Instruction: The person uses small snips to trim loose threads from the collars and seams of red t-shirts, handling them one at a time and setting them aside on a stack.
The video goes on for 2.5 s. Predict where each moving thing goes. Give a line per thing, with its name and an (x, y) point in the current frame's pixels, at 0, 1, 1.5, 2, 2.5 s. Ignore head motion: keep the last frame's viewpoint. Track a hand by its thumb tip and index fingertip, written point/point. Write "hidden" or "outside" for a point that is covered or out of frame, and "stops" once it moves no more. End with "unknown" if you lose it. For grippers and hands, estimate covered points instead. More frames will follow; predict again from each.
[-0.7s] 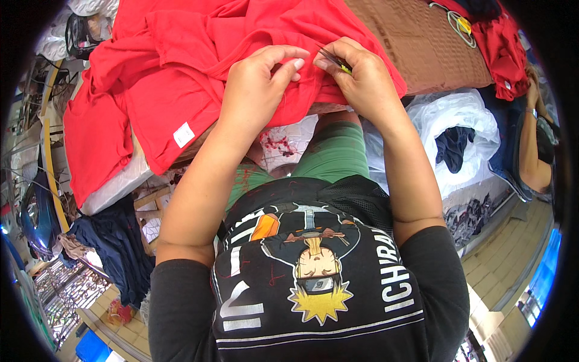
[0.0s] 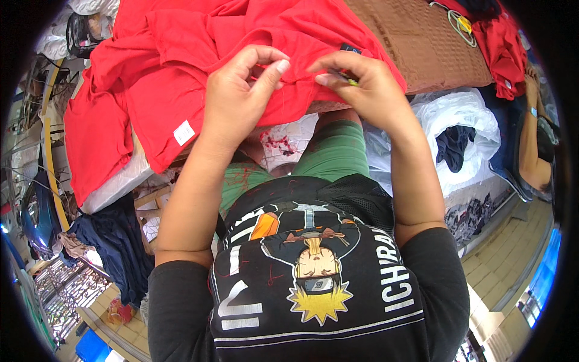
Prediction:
red t-shirt: (276, 43) (271, 50) (267, 50) (268, 56) (268, 55)
yellow-handled thread snips: (344, 77) (328, 74) (320, 84) stops
left hand: (284, 62)/(282, 60) (287, 77)/(285, 74) (286, 77)/(282, 90) (286, 91)/(274, 80) (277, 78)/(276, 76)
right hand: (319, 78)/(316, 71) (307, 79)/(311, 70) (311, 91)/(317, 77) (300, 88)/(303, 79) (302, 87)/(305, 80)

